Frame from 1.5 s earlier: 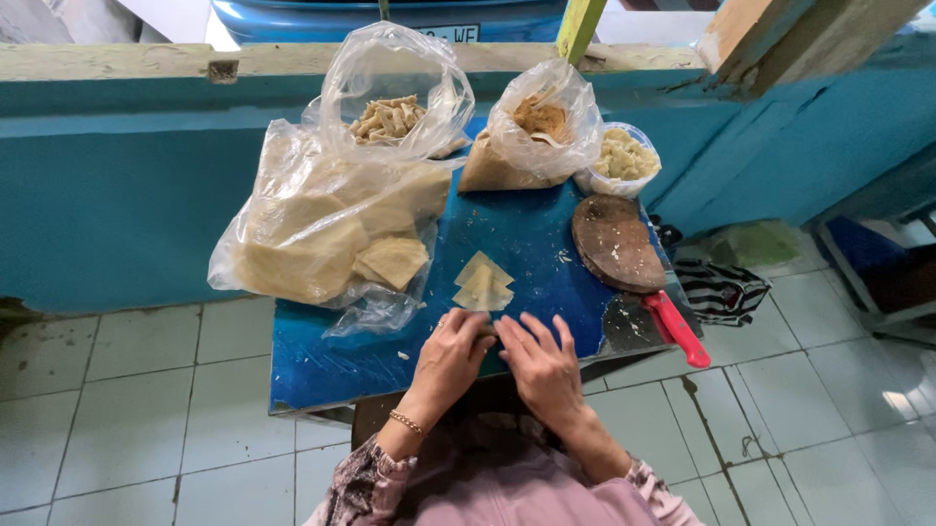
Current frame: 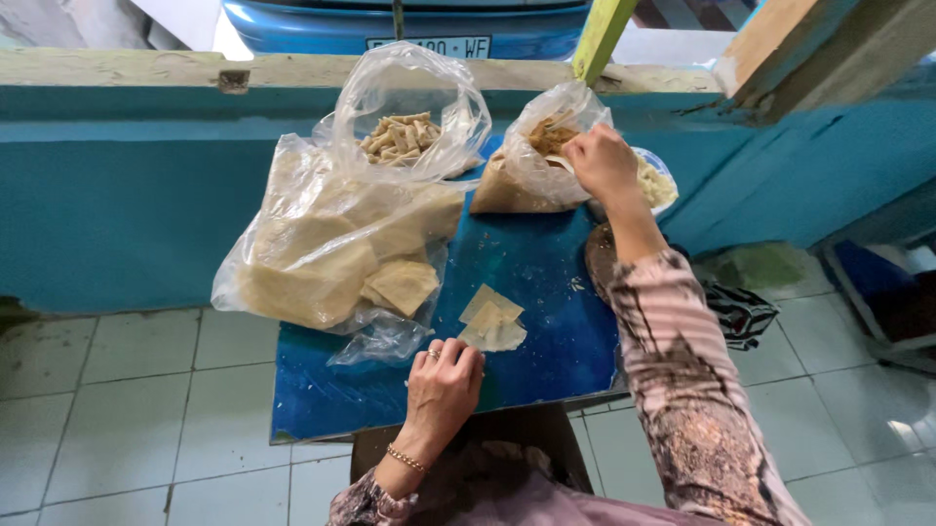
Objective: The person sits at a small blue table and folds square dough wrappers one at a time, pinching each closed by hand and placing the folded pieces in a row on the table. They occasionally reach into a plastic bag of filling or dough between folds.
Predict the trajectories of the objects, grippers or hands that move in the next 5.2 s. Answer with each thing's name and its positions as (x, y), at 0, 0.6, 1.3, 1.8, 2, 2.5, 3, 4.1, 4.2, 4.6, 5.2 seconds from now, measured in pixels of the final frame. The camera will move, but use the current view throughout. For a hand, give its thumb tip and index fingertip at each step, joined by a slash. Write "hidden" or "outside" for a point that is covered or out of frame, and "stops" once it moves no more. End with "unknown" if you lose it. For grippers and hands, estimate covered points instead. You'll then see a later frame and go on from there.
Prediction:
small white plastic spoon: (559, 159) (569, 146) (573, 148) (573, 149) (574, 148) (509, 304) (498, 322) hidden hidden (552, 157) (552, 157)
left hand: (481, 359)/(473, 361) (486, 359)/(477, 365) (483, 354)/(474, 359) (485, 359)/(477, 362) (484, 357)/(475, 361) (473, 342)/(476, 326) (475, 349)/(491, 326) (473, 335)/(464, 335) (475, 336)/(466, 338) (481, 337)/(479, 321) (485, 344)/(483, 338)
right hand: (565, 145)/(569, 148) (586, 140)/(581, 142) (589, 150)/(592, 153) (586, 147)/(589, 149) (592, 153)/(594, 157) (533, 302)/(533, 298) (532, 332)/(516, 314) (558, 177)/(562, 166) (532, 290)/(532, 292) (514, 333)/(522, 326) (497, 351)/(493, 331)

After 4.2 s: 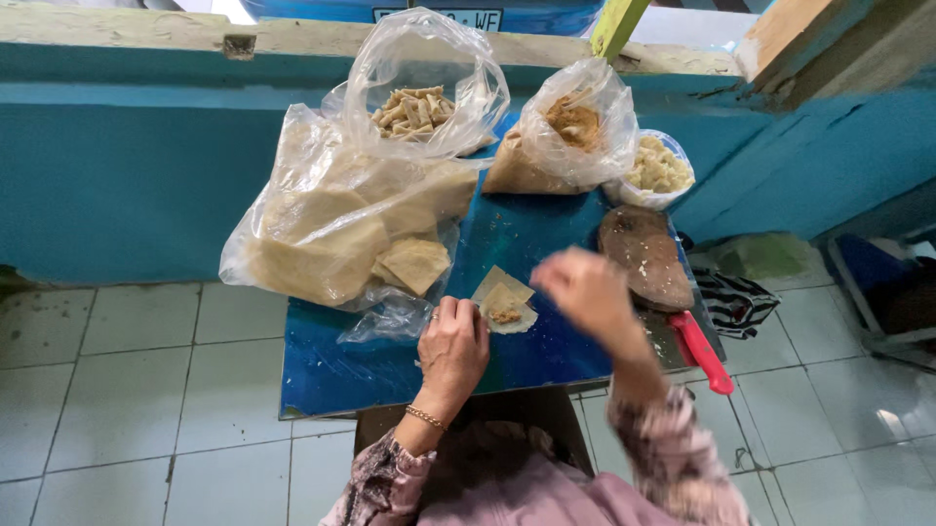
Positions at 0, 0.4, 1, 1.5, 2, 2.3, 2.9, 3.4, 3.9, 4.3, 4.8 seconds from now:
thin dough wrapper: (506, 310) (506, 309) (498, 304) (505, 328) (499, 342) (505, 341) (510, 347) (506, 342) (502, 339) stops
left hand: (482, 318)/(472, 319) (488, 318)/(486, 303) (491, 326)/(489, 320) (471, 307)/(474, 298) (496, 366)/(496, 362) (490, 355)/(489, 351) (499, 364)/(497, 360) (498, 360)/(495, 358) (496, 350)/(496, 348) (498, 353)/(499, 344) (496, 339)/(497, 332)
right hand: (541, 273)/(541, 275) (521, 316)/(528, 309) (504, 333)/(500, 314) (519, 350)/(507, 342) (504, 359)/(504, 350) (513, 363)/(505, 355) (537, 355)/(534, 345) (512, 369)/(507, 351) (511, 347)/(512, 342) (511, 355)/(515, 348) (515, 346)/(518, 339)

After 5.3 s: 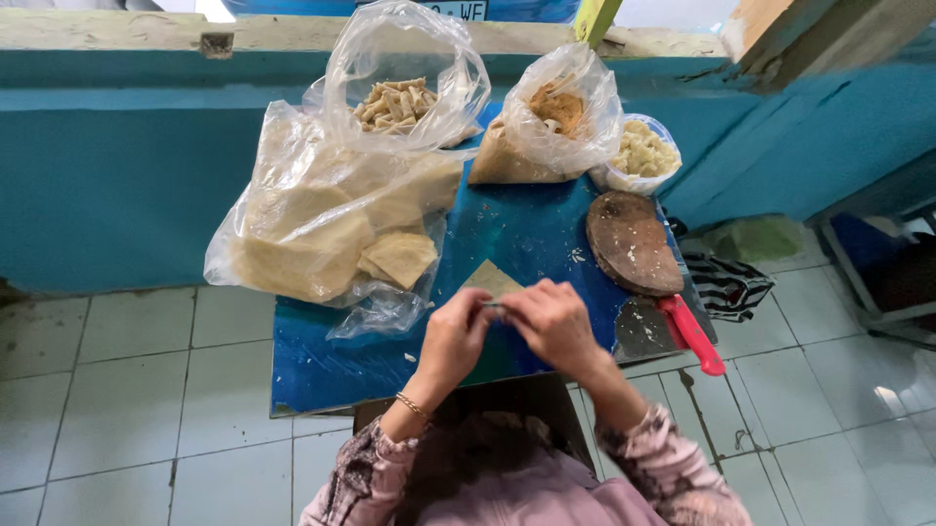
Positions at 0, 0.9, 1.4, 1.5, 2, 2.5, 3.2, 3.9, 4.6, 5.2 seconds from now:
small white plastic spoon: (551, 127) (561, 105) (565, 96) (563, 125) (556, 119) (559, 113) (490, 281) (499, 282) (573, 100) (552, 121)
left hand: (487, 309)/(487, 295) (501, 339)/(499, 312) (499, 340)/(498, 313) (499, 340)/(498, 313) (502, 342)/(499, 317) (494, 330)/(491, 311) (464, 307)/(466, 289) (470, 302)/(473, 291) (449, 297)/(452, 289) (461, 287)/(458, 281)
right hand: (504, 313)/(504, 299) (549, 126)/(561, 131) (571, 104)/(576, 102) (574, 112)/(574, 108) (572, 116)/(565, 115) (585, 127)/(581, 117) (525, 289)/(513, 285) (534, 298)/(520, 290) (594, 104)/(580, 90) (510, 287)/(516, 285)

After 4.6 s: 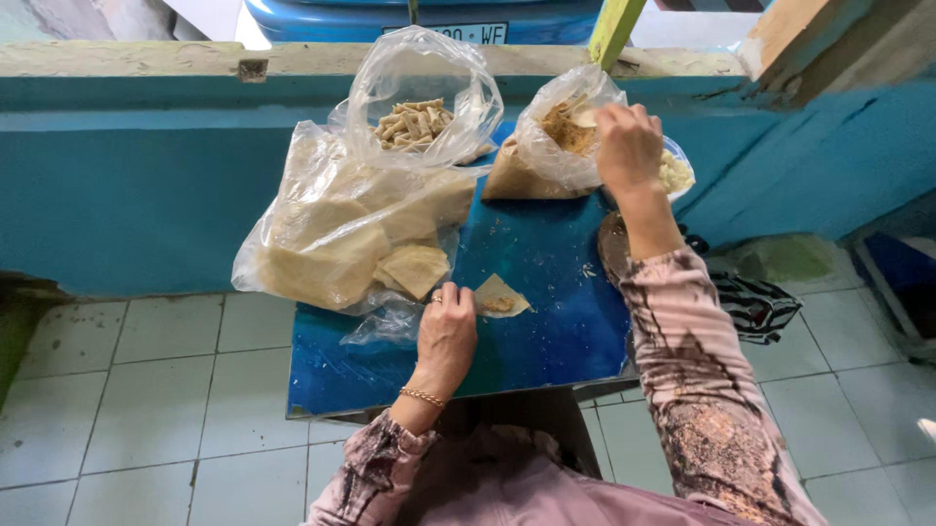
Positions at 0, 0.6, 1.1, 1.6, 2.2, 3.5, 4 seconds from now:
small white plastic spoon: (586, 118) (563, 139) stops
thin dough wrapper: (499, 298) (499, 296) (500, 298) (496, 288) (499, 320) (502, 318) (499, 305)
left hand: (462, 308)/(465, 301) (474, 299)/(471, 292) (487, 308)/(486, 301) (479, 308)/(485, 304) (494, 330)/(490, 329) (493, 324)/(493, 323) (491, 313)/(490, 305)
right hand: (607, 122)/(593, 108) (522, 300)/(528, 298) (517, 299)/(526, 295) (504, 314)/(501, 296) (504, 335)/(506, 329) (512, 324)/(511, 316) (502, 321)/(499, 293)

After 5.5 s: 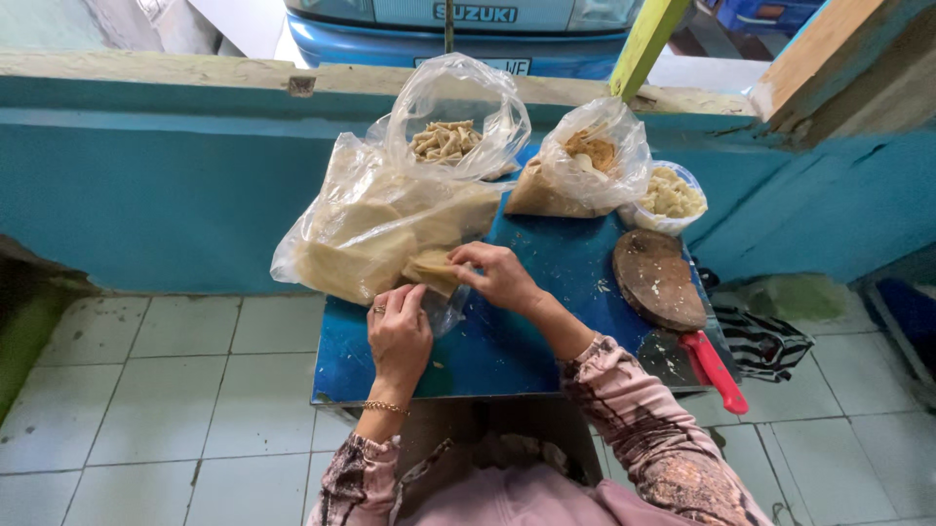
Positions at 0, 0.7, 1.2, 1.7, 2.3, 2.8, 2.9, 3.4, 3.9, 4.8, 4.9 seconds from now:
small stack of dough wrappers: (434, 269) (511, 294) (512, 307) (509, 323) (516, 317) (520, 330) (521, 329) (497, 316) (489, 328) (490, 326) (477, 332)
thin dough wrapper: hidden hidden hidden hidden hidden hidden hidden (544, 290) (522, 288) stops
thin dough wrapper: hidden hidden hidden hidden hidden hidden hidden hidden hidden (547, 302) (567, 293)
left hand: (420, 308)/(422, 286) (509, 307)/(515, 299) (507, 323)/(508, 316) (499, 319)/(508, 324) (513, 328)/(515, 328) (519, 335)/(519, 335) (519, 334)/(518, 333) (474, 325)/(476, 325) (477, 326)/(479, 328) (470, 329)/(470, 329) (463, 326)/(462, 327)
right hand: (454, 270)/(453, 265) (526, 313)/(532, 297) (523, 336)/(524, 324) (523, 335)/(525, 324) (528, 336)/(530, 331) (542, 326)/(539, 326) (544, 323)/(538, 321) (573, 281)/(566, 280) (521, 300)/(529, 290) (572, 298)/(563, 299) (579, 285)/(570, 285)

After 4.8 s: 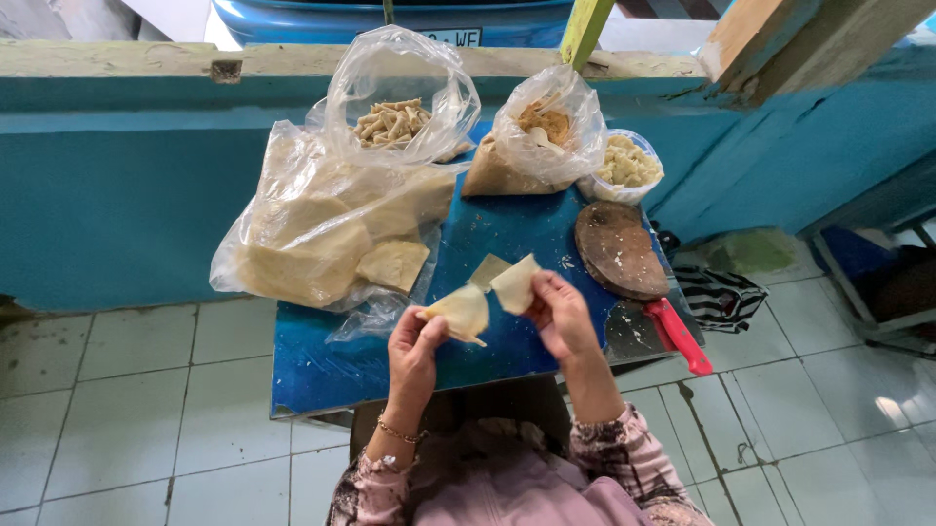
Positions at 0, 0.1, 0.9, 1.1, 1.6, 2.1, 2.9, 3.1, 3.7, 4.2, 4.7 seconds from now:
small stack of dough wrappers: (459, 314) (446, 321) (470, 323) (476, 330) (455, 324) (457, 325) (478, 328) (476, 325) (472, 321) (449, 318) (448, 317)
thin dough wrapper: (515, 283) (534, 273) (499, 285) stops
left hand: (438, 319)/(439, 319) (431, 317)/(431, 318) (475, 329)/(473, 330) (471, 329)/(469, 328) (446, 322)/(446, 320) (448, 321)/(448, 322) (477, 337)/(479, 336) (477, 337)/(478, 336) (445, 324)/(452, 324) (431, 319)/(436, 317) (432, 318)/(436, 315)
right hand: (540, 277)/(531, 278) (545, 263)/(537, 264) (483, 339)/(485, 322) (491, 327)/(486, 317) (537, 292)/(533, 281) (498, 321)/(497, 309) (493, 340)/(490, 327) (495, 341)/(491, 328) (545, 302)/(535, 297) (506, 338)/(502, 326) (533, 306)/(528, 296)

